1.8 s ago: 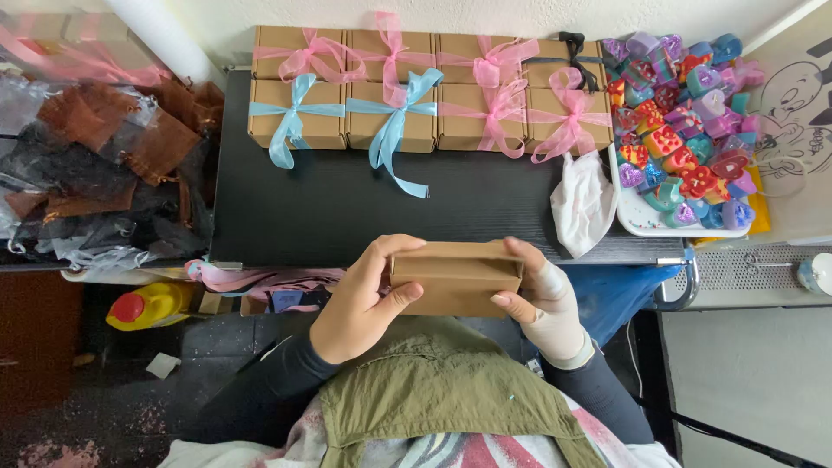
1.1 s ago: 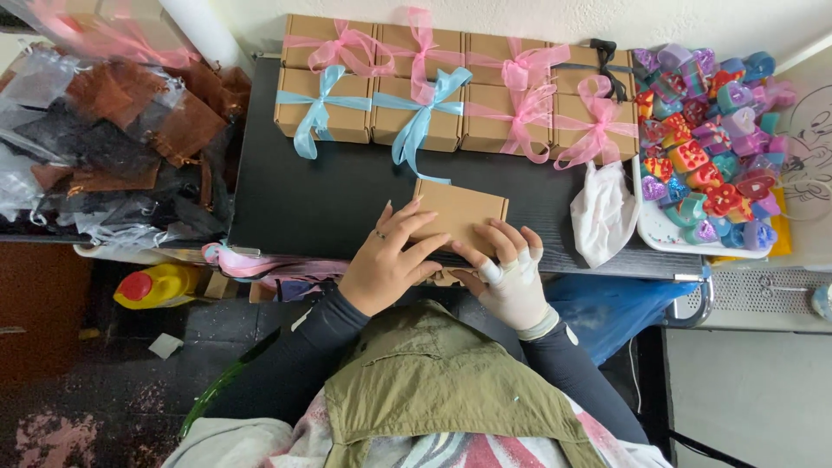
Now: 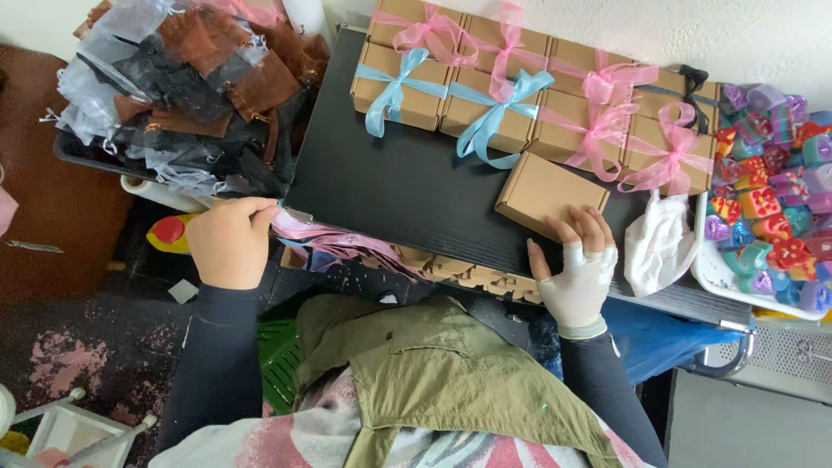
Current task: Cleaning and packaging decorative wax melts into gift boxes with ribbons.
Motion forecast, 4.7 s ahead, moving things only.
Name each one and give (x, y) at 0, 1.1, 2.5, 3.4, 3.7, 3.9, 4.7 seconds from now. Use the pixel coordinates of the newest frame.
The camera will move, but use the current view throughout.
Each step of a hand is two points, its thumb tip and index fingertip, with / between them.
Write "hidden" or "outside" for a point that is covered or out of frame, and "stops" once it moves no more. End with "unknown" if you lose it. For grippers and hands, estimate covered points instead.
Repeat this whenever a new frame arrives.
closed brown cardboard gift box: (550, 198) (550, 198) (550, 198) (550, 198) (550, 198) (550, 198) (536, 228)
sheer pink ribbon: (325, 237) (306, 231) (485, 281) (539, 303) (534, 283) (502, 283) (487, 295)
left hand: (277, 208)/(270, 202) (230, 226)/(220, 213) (470, 254)/(466, 237) (526, 342)/(498, 318) (475, 256)/(464, 279) (442, 256)/(462, 233) (487, 285)/(491, 280)
right hand: (534, 243)/(552, 220) (535, 243)/(554, 218) (505, 309)/(530, 313) (551, 309)/(595, 325) (593, 305)/(633, 327) (596, 333)/(627, 324) (547, 271)/(601, 218)

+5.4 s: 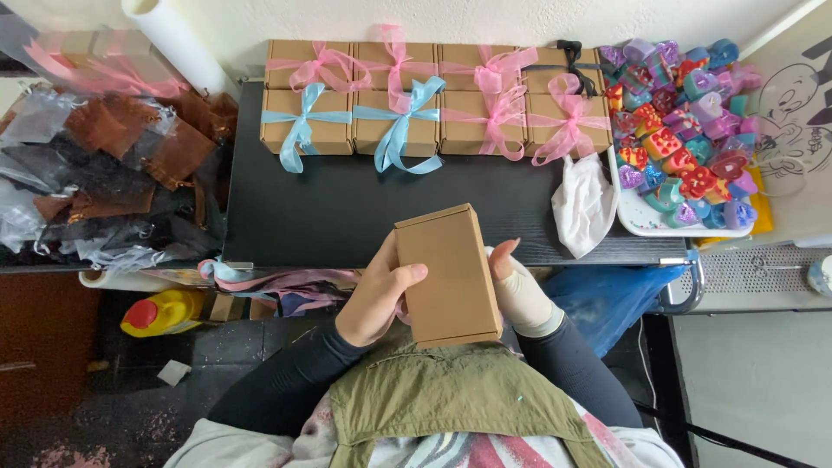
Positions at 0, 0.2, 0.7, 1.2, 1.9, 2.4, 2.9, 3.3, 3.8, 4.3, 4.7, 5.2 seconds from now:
closed brown cardboard gift box: (447, 276) (430, 265) (430, 237) (433, 240) (433, 240) (433, 240) (433, 240) (433, 240) (433, 240) (450, 253) (453, 251) (456, 235)
sheer pink ribbon: (403, 312) (485, 259) (495, 230) (488, 238) (509, 233) (522, 230) (516, 245) (477, 221) (466, 302) (469, 269) (469, 269) (454, 242)
left hand: (419, 267)/(427, 228) (405, 256)/(414, 222) (421, 225)/(376, 173) (408, 226)/(372, 149) (475, 308)/(482, 196) (459, 304)/(485, 230) (466, 295)/(480, 203) (471, 246)/(473, 194) (467, 238)/(472, 185) (449, 227)/(434, 169) (456, 225)/(436, 168) (424, 240)/(432, 178)
right hand: (506, 241)/(446, 241) (502, 246)/(504, 268) (538, 217)/(538, 231) (530, 220)/(548, 225) (553, 193)/(538, 192) (607, 191)/(602, 180) (616, 248)/(631, 166) (380, 354)/(339, 301) (485, 195)/(487, 185) (469, 209)/(466, 198) (452, 210)/(452, 185) (454, 241)/(475, 238)

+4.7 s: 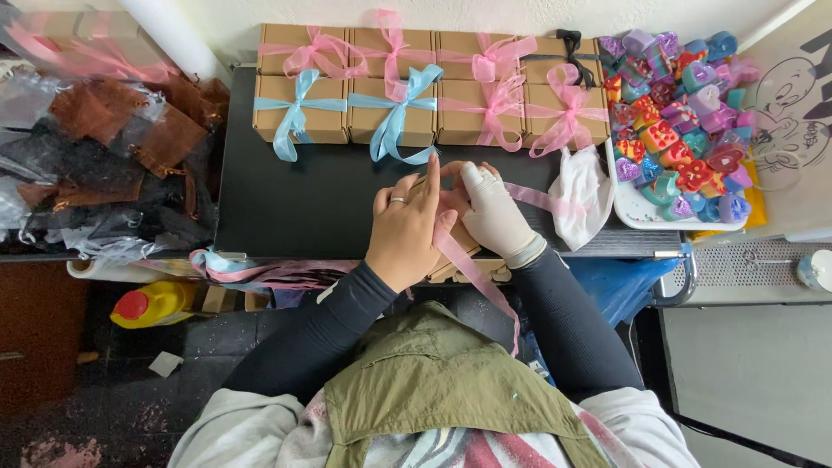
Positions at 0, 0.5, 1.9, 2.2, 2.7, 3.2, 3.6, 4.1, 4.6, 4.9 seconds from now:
closed brown cardboard gift box: (449, 238) (452, 223) (493, 261) (495, 268) (533, 246) (476, 243) (450, 217) (446, 221) stops
sheer pink ribbon: (464, 260) (449, 232) (477, 265) (487, 271) (520, 252) (481, 251) (450, 223) (448, 225) (464, 222) (449, 222)
left hand: (452, 215)/(431, 157) (419, 231)/(427, 168) (397, 238)/(403, 237) (388, 282)/(412, 282) (461, 290)/(475, 296) (393, 230)/(428, 215) (424, 226)/(410, 188) (433, 227)/(390, 178) (480, 291)/(482, 245) (429, 231)/(420, 186)
right hand: (447, 200)/(447, 175) (449, 231)/(470, 228) (535, 261)/(534, 284) (537, 259)/(533, 278) (509, 242)/(485, 243) (532, 244)/(515, 265) (485, 218)/(478, 229) (483, 203)/(489, 220) (487, 206)/(478, 221) (486, 203)/(486, 222)

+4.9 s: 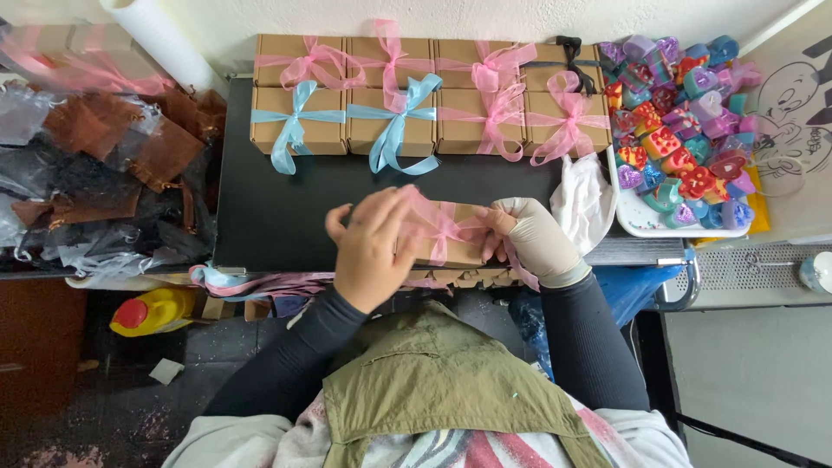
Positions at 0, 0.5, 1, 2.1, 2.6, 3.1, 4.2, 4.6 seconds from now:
sheer pink ribbon: (445, 227) (445, 227) (456, 228) (454, 208) (456, 234) (446, 237) (445, 242) (441, 245)
left hand: (425, 237)/(415, 193) (441, 235)/(428, 227) (452, 234)/(447, 217) (447, 217)/(449, 179) (475, 255)/(472, 194) (445, 260)/(443, 187) (409, 233)/(386, 246) (405, 279)/(409, 280)
right hand: (481, 208)/(482, 228) (479, 209)/(492, 236) (474, 217)/(471, 222) (446, 249)/(461, 234) (492, 255)/(498, 253) (473, 241)/(497, 222) (477, 247)/(476, 230) (484, 262)/(457, 242)

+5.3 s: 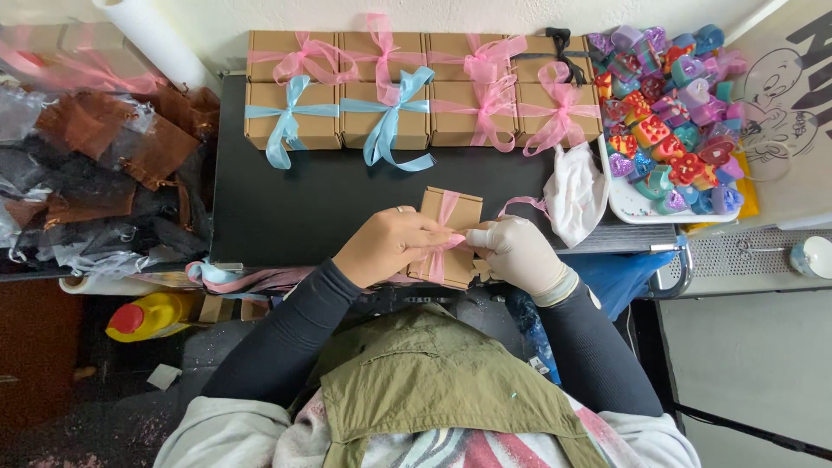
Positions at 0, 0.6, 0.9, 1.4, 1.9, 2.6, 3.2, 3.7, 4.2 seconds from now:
closed brown cardboard gift box: (445, 237) (453, 236) (453, 236) (447, 231) (449, 243) (450, 243) (448, 233) (449, 234) (456, 220)
left hand: (434, 250)/(460, 240) (438, 240)/(438, 236) (450, 248)/(459, 226) (436, 239)/(455, 218) (442, 240)/(454, 237) (455, 247)/(449, 206) (396, 235)/(375, 205) (408, 249)/(378, 200) (403, 247)/(395, 208)
right hand: (480, 253)/(465, 243) (475, 233)/(494, 209) (482, 226)/(481, 231) (443, 268)/(455, 264) (466, 244)/(480, 245) (453, 257)/(462, 244) (476, 234)/(488, 242) (478, 231)/(495, 234) (467, 252)/(458, 196)

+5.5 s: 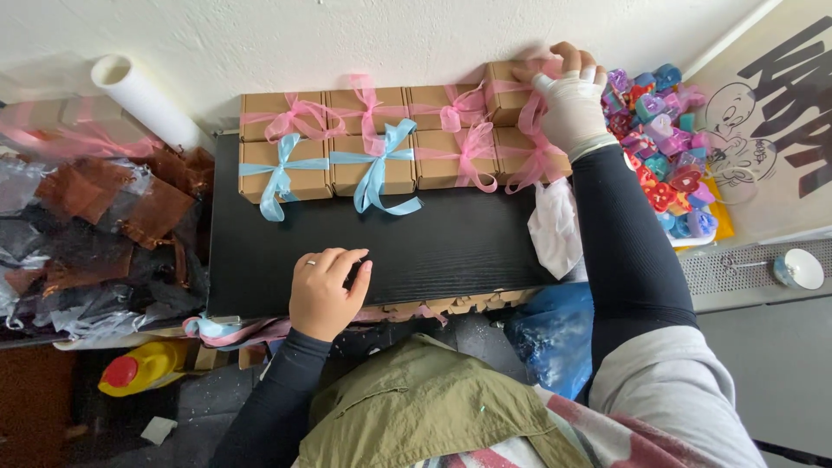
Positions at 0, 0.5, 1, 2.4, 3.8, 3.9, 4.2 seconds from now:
closed brown cardboard gift box: (526, 91) (543, 110) stops
sheer pink ribbon: (533, 78) (552, 109) stops
open empty cardboard box: hidden hidden hidden (488, 278) (387, 191) stops
blue plastic bag: (553, 331) (553, 331) (553, 331) (553, 331) (581, 321) stops
left hand: (368, 264)/(362, 254) (376, 261)/(374, 252) (379, 261)/(376, 256) (459, 311)/(469, 277) (496, 344)/(497, 317) (495, 342)/(496, 318) (495, 337)/(496, 310)
right hand: (547, 106)/(521, 76) (543, 294)/(534, 290) (498, 287)/(508, 285) (629, 348)/(571, 352) (496, 358)/(486, 329) (497, 354)/(488, 337) (508, 333)/(499, 322)

